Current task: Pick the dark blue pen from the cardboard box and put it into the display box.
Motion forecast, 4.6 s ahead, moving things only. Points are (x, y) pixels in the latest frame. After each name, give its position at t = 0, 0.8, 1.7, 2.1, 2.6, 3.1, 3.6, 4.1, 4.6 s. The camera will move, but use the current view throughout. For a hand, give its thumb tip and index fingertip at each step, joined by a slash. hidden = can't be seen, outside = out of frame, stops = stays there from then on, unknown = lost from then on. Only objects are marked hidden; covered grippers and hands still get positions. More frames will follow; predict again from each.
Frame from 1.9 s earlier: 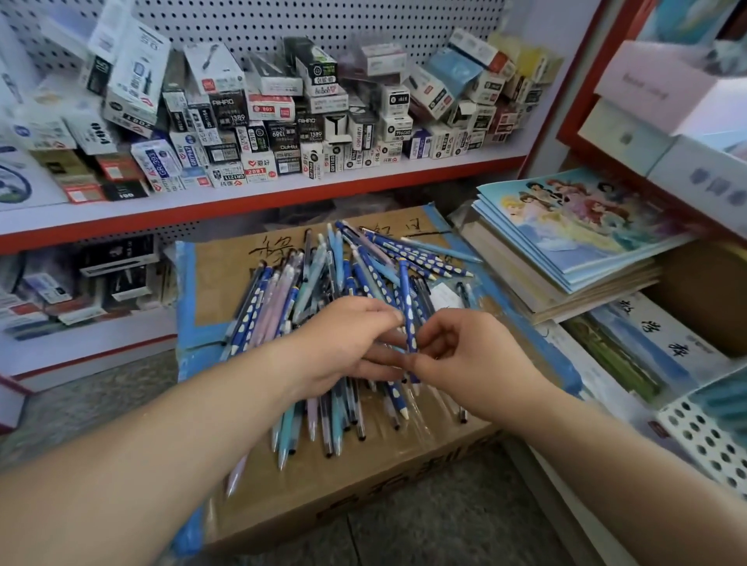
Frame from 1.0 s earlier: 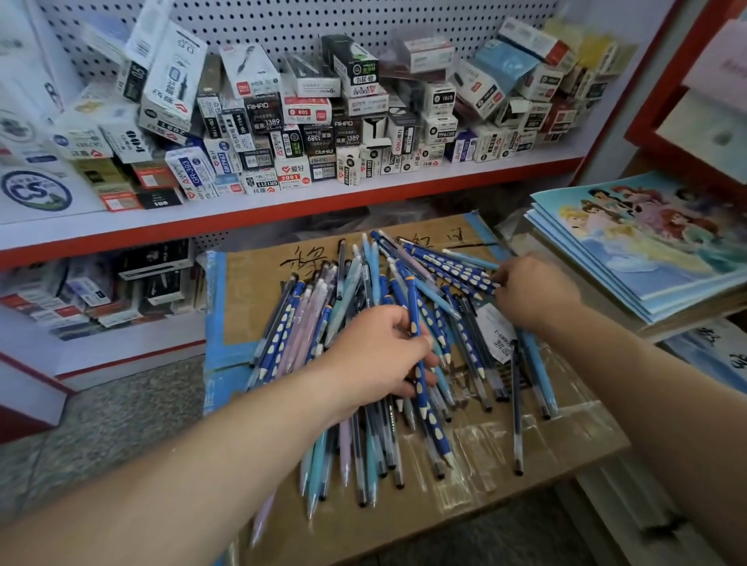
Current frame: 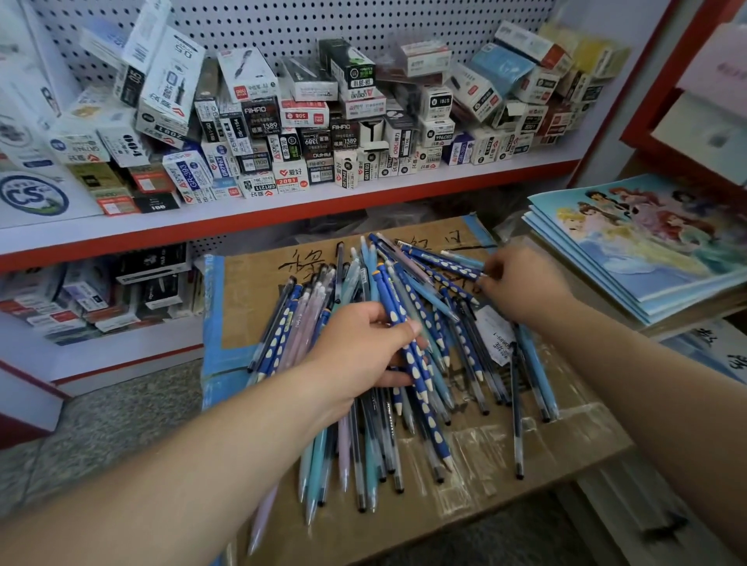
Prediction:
bunch of dark blue spotted pens: (405, 333) (403, 329) (407, 333) (420, 337) (414, 338) stops
left hand: (417, 322)/(418, 322) (417, 320)/(421, 318) (424, 332)/(416, 321) (437, 328)/(433, 321) (430, 334)/(431, 323) (429, 337)/(433, 324) (430, 345)/(431, 333) (427, 347)/(424, 332) (426, 337)/(436, 330)
right hand: (484, 277)/(486, 275) (422, 351)/(422, 348) (477, 270)/(484, 280) (433, 343)/(441, 342) (424, 355)/(437, 338) (416, 361)/(432, 363) (465, 293)/(471, 290) (469, 295)/(473, 299) (446, 365)/(438, 357)

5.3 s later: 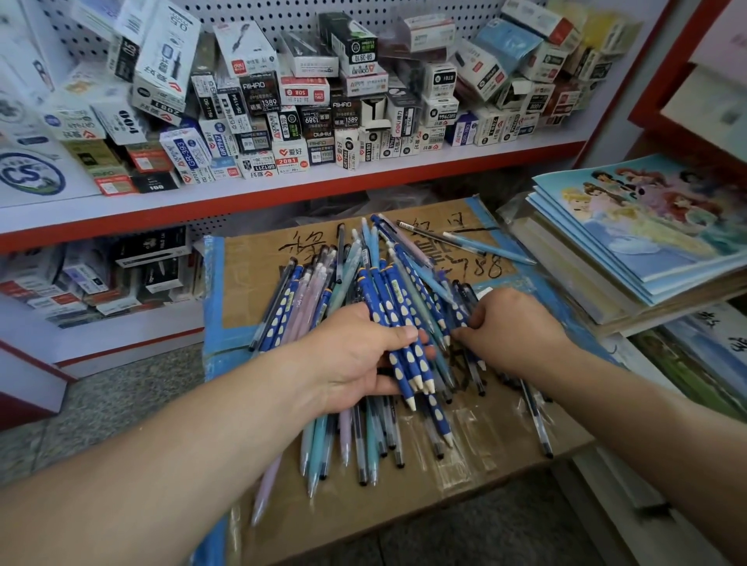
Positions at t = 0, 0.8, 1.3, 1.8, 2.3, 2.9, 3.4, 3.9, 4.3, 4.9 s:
bunch of dark blue spotted pens: (397, 333) (391, 335) (388, 335) (394, 331) (400, 334) (397, 334) (400, 339) (478, 400) (727, 546) outside
dark blue spotted pen: hidden hidden hidden hidden hidden hidden (446, 289) (552, 329) outside outside
left hand: (416, 339)/(421, 320) (411, 337)/(416, 320) (409, 340)/(410, 323) (417, 333)/(419, 314) (424, 338)/(429, 320) (419, 342)/(420, 319) (419, 350)/(425, 326) (506, 418)/(512, 380) outside outside
right hand: (449, 327)/(476, 342) (431, 309)/(436, 312) (419, 315)/(440, 325) (417, 336)/(422, 328) (421, 360)/(426, 340) (446, 305)/(462, 309) (470, 321)/(484, 332) (567, 372)/(561, 369) outside outside

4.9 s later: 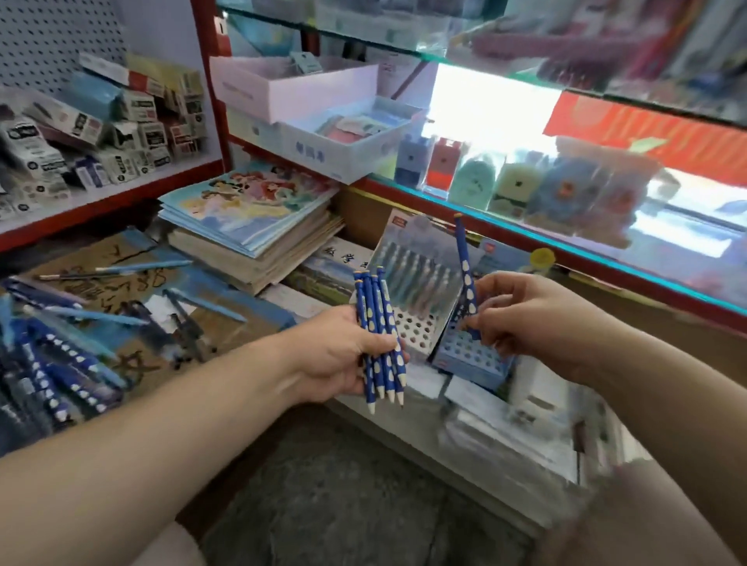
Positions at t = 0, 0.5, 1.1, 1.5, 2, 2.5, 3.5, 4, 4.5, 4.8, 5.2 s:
bunch of dark blue spotted pens: (378, 337) (423, 329) (443, 339) (445, 341) (439, 340) (451, 347) (447, 349) (460, 352) stops
dark blue spotted pen: (467, 275) (514, 286) (490, 293) (485, 298) (489, 294) (492, 295) (500, 296) (500, 296) (500, 296) (500, 296) hidden
dark blue spotted pen: hidden hidden hidden hidden hidden (489, 309) (509, 301) (513, 297) (513, 297) (513, 297) hidden
dark blue spotted pen: hidden hidden hidden hidden hidden hidden hidden (468, 353) (518, 300) (514, 298) (503, 304)
left hand: (393, 345)/(401, 335) (434, 336)/(438, 323) (455, 345)/(458, 330) (457, 351)/(460, 335) (451, 347)/(455, 330) (467, 352)/(472, 338) (461, 354)/(467, 339) (473, 358)/(482, 340) (477, 360)/(477, 347) stops
right hand: (468, 329)/(467, 312) (495, 299)/(497, 284) (479, 294)/(489, 297) (471, 295)/(483, 309) (471, 295)/(485, 313) (492, 292)/(494, 295) (487, 304)/(494, 319) (464, 320)/(466, 322) (530, 276)/(535, 277) (522, 278)/(526, 275) (507, 292)/(507, 291)

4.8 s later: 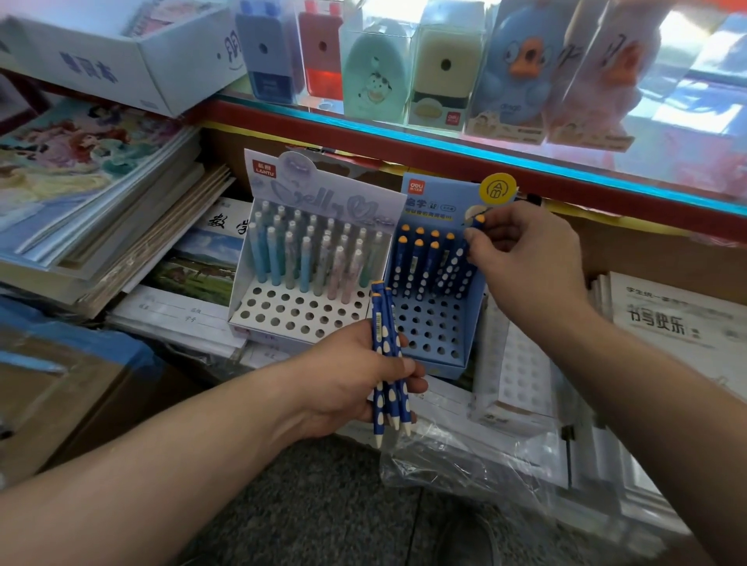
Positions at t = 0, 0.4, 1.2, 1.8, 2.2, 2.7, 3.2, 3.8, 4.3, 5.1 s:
bunch of dark blue spotted pens: (388, 359) (386, 358) (397, 364) (390, 361) (391, 361) (393, 364) (394, 366) (396, 367) (406, 378) (404, 373)
dark blue spotted pen: (461, 259) (449, 268) (444, 268) (444, 268) (444, 268) (444, 268) (444, 268) (444, 268) hidden hidden
dark blue spotted pen: hidden hidden (409, 356) (470, 263) (467, 261) (467, 266) (467, 265) (456, 272) (458, 277) (458, 277)
dark blue spotted pen: hidden hidden hidden hidden hidden hidden hidden hidden (428, 352) (479, 263)
left hand: (415, 366)/(415, 344) (414, 364)/(412, 342) (423, 366)/(430, 339) (414, 363)/(413, 346) (416, 363)/(415, 347) (416, 366)/(415, 351) (415, 368)/(416, 353) (418, 369)/(419, 352) (434, 362)/(440, 352) (418, 368)/(426, 354)
right hand: (470, 226)/(475, 222) (453, 248)/(453, 247) (393, 311)/(409, 312) (475, 234)/(478, 235) (470, 233)/(472, 232) (469, 240)/(475, 251) (469, 234)/(477, 226) (453, 247)/(471, 229) (422, 299)/(429, 307) (491, 233)/(489, 212)

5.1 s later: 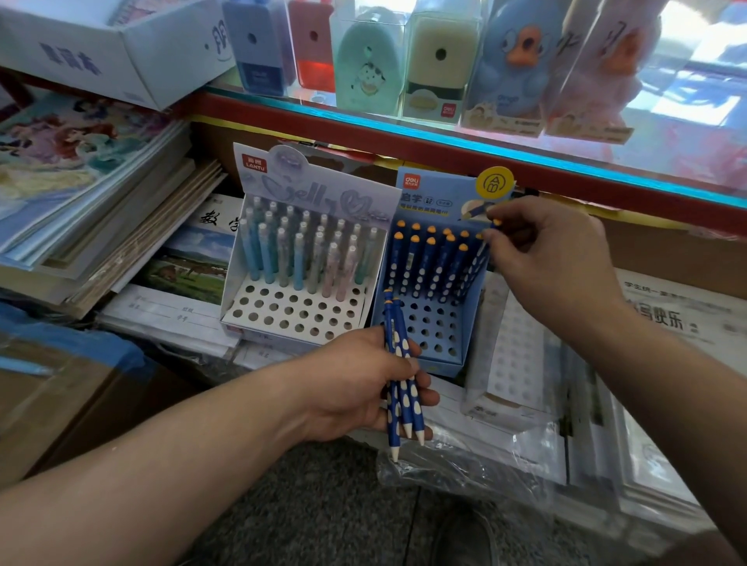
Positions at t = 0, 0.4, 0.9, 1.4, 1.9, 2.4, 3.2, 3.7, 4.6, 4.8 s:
bunch of dark blue spotted pens: (400, 371) (400, 370) (400, 371) (401, 371) (400, 370) (380, 371) (346, 370) (347, 371) (364, 385) hidden
dark blue spotted pen: (476, 259) (473, 266) (471, 269) (472, 269) (468, 275) hidden hidden hidden hidden hidden
dark blue spotted pen: hidden hidden hidden hidden hidden (404, 351) (396, 262) (392, 263) (387, 273) (387, 273)
dark blue spotted pen: hidden hidden hidden hidden hidden hidden hidden hidden (379, 365) (420, 287)
left hand: (414, 367)/(423, 352) (413, 367)/(422, 353) (414, 369)/(422, 354) (416, 369)/(424, 353) (415, 367)/(424, 352) (399, 369)/(412, 349) (367, 364)/(371, 354) (368, 365)/(373, 351) (390, 374)/(403, 354) (378, 361)/(382, 346)
right hand: (488, 227)/(486, 206) (481, 233)/(482, 224) (468, 234)/(481, 244) (475, 233)/(487, 245) (465, 246)/(492, 241) (397, 278)/(402, 284) (401, 228)/(401, 218) (386, 226)/(399, 222) (361, 290)/(368, 303) (425, 222)/(431, 231)

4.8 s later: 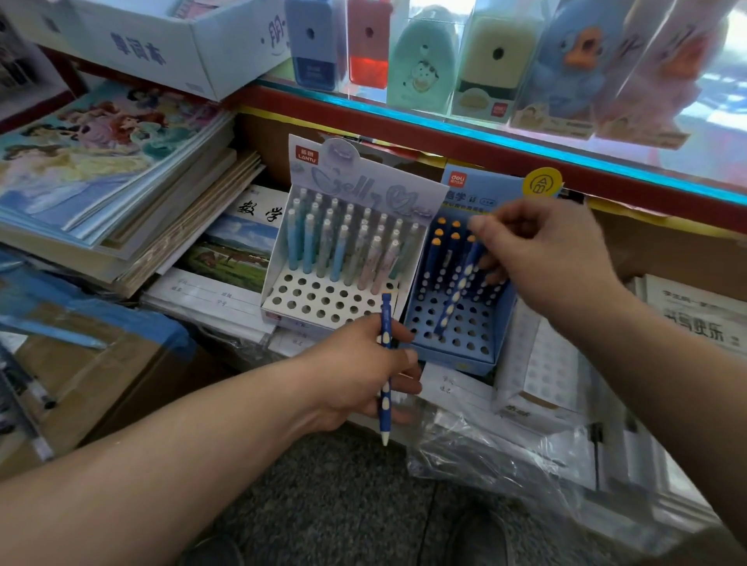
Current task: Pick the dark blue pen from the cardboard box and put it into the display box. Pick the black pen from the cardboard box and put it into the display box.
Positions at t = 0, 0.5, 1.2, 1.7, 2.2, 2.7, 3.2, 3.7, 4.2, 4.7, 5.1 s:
dark blue spotted pen: (461, 284) (460, 254) (447, 262) (449, 261) (446, 266) (445, 273) stops
dark blue spotted pen: (385, 369) (395, 373) (393, 375) (393, 375) (393, 375) (397, 372) (451, 296) (482, 263) (464, 280) (466, 305) (468, 334)
left hand: (416, 354)/(420, 340) (420, 355)/(420, 352) (418, 358)/(418, 355) (419, 359)/(420, 357) (421, 359)/(421, 356) (425, 355)/(425, 352) (430, 339)/(426, 328) (414, 330)/(402, 302) (392, 329)/(382, 299) (310, 346)/(302, 310) outside
right hand: (472, 219)/(477, 228) (461, 218)/(469, 218) (451, 223)/(458, 221) (450, 221)/(463, 218) (445, 227)/(461, 232) (445, 243)/(459, 229) (462, 249)/(461, 264) (483, 235)/(481, 236) (459, 258)/(466, 269) (401, 288)/(416, 292) (167, 518)/(184, 463)

